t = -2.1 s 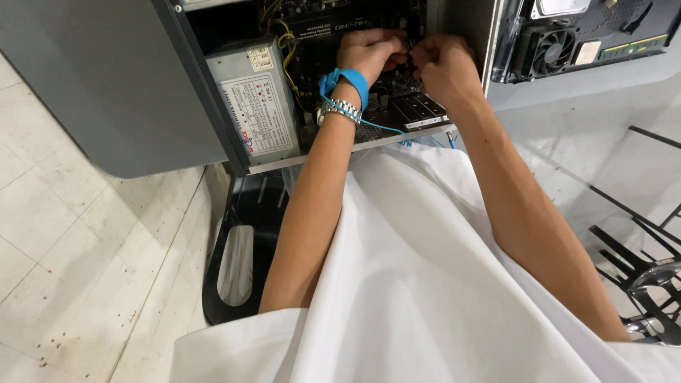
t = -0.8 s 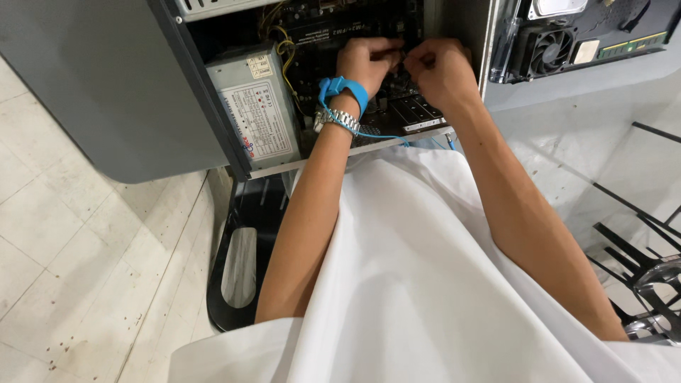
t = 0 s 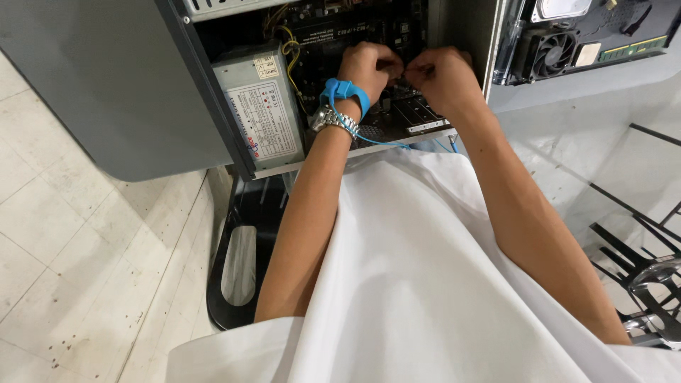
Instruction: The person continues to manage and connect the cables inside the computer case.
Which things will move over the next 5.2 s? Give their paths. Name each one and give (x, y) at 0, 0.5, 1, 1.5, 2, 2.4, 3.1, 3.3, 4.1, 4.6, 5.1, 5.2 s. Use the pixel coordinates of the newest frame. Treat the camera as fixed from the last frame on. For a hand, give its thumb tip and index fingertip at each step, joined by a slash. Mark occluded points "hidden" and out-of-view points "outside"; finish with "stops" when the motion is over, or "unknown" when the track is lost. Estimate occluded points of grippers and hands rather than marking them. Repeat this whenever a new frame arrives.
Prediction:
thin multicolored wire bundle with connector: (405, 70) (405, 69) (409, 64) (408, 59) (407, 58) (406, 51) (401, 45) (402, 44) (405, 42) (406, 44) (409, 52) (410, 52)
left hand: (401, 73)/(411, 69) (370, 81)/(389, 84) (402, 67)/(408, 68) (406, 62)/(412, 57) (407, 60)/(414, 55) (408, 58)/(415, 51) (408, 43)/(413, 44) (405, 42)/(409, 44) (406, 41)/(410, 39) (405, 39)/(414, 35) (404, 43)/(413, 38) (404, 45)/(413, 40)
right hand: (409, 82)/(407, 81) (426, 78)/(414, 56) (424, 63)/(416, 52) (416, 57)/(413, 51) (416, 56)/(412, 51) (415, 61)/(410, 67) (423, 93)/(410, 41) (422, 86)/(409, 41) (408, 48)/(409, 41) (412, 47)/(405, 50) (417, 59)/(405, 63) (414, 55)/(405, 63)

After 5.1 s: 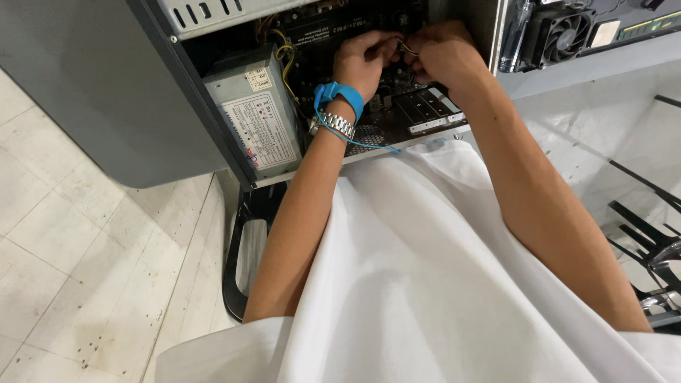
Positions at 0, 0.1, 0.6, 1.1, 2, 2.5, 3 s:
left hand: (401, 39)/(410, 33) (401, 41)/(410, 35) (400, 39)/(408, 34) (397, 40)/(408, 34) (399, 38)/(408, 33) (402, 44)/(402, 49) (390, 54)/(395, 55)
right hand: (416, 53)/(403, 59) (413, 50)/(404, 59) (412, 41)/(407, 43) (410, 41)/(410, 36) (410, 43)/(409, 46) (406, 91)/(409, 70) (403, 105)/(399, 112)

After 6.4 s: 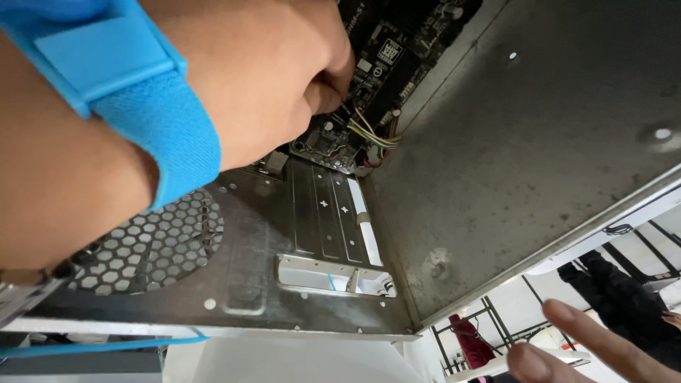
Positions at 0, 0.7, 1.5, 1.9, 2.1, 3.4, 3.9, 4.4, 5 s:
thin multicolored wire bundle with connector: (370, 134) (366, 116) (377, 91) (392, 80) (410, 78) (388, 91) (400, 92) (422, 99) (423, 31)
left hand: (306, 97)/(300, 122) (325, 85)/(326, 99) (355, 48)/(351, 54) (393, 24)/(367, 38) (433, 18)/(391, 28) (368, 59)/(384, 75) (391, 57)/(406, 60) (427, 65)/(431, 59) unknown

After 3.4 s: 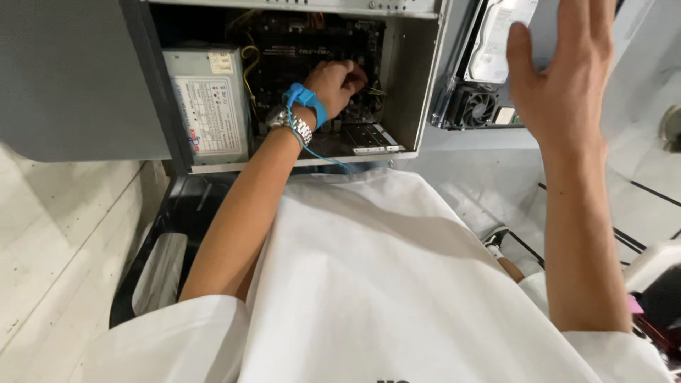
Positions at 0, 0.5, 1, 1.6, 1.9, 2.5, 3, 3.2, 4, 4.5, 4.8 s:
thin multicolored wire bundle with connector: (375, 91) (378, 90) (387, 88) (367, 79) (367, 79) (387, 65) (391, 67) (393, 67) (370, 71) stops
left hand: (363, 85)/(371, 87) (370, 81)/(375, 79) (382, 77)/(385, 73) (347, 97)/(352, 88) (267, 127)/(276, 117) (254, 123)/(267, 121) (260, 126)/(272, 123) (258, 124)/(268, 121) stops
right hand: (514, 38)/outside (475, 39)/outside (465, 95)/(465, 63) (462, 96)/(470, 104) (375, 99)/(374, 107) (391, 110)/(395, 103) (390, 108)/(389, 110) (388, 108)/(389, 109) (402, 66)/(393, 69) (383, 60)/(379, 62) (388, 94)/(389, 108)

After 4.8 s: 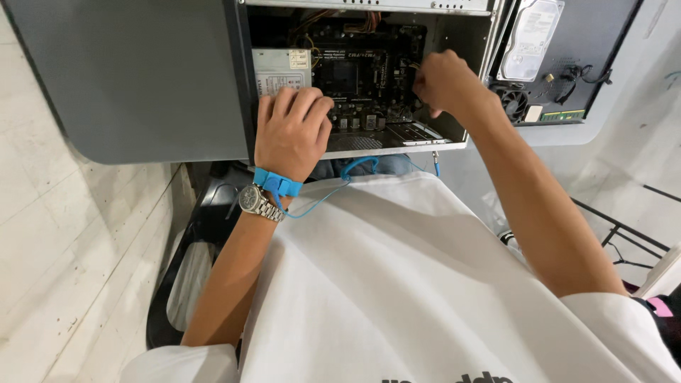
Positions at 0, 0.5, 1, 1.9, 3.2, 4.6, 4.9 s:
left hand: (320, 115)/(329, 112) (324, 114)/(328, 112) (363, 151)/(337, 139) (364, 156)/(338, 140) (396, 96)/(392, 81) (420, 71)/(413, 55) (407, 77)/(407, 70)
right hand: (426, 91)/(426, 105) (424, 102)/(427, 103) (423, 107)/(427, 110) (426, 98)/(425, 106) (424, 106)/(421, 108) (416, 112)/(411, 113) (425, 119)/(418, 113)

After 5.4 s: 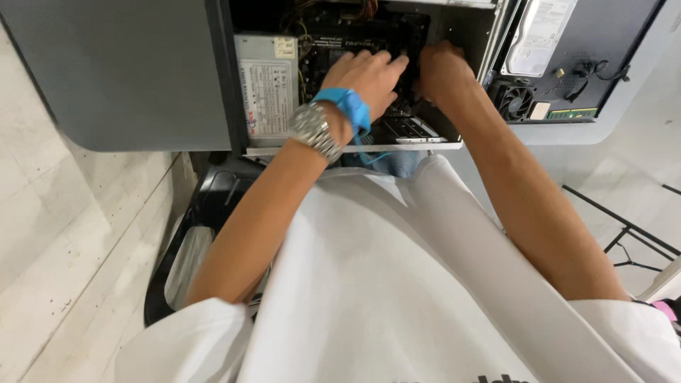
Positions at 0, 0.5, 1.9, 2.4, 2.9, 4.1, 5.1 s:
left hand: (392, 96)/(404, 64) (335, 117)/(343, 111) (402, 52)/(415, 25) (404, 62)/(424, 24) (400, 68)/(412, 33) (283, 103)/(263, 63) (284, 105)/(267, 68)
right hand: (414, 95)/(429, 80) (432, 106)/(427, 124) (423, 110)/(416, 103) (413, 117)/(408, 112) (416, 115)/(417, 107) (394, 77)/(390, 75) unknown

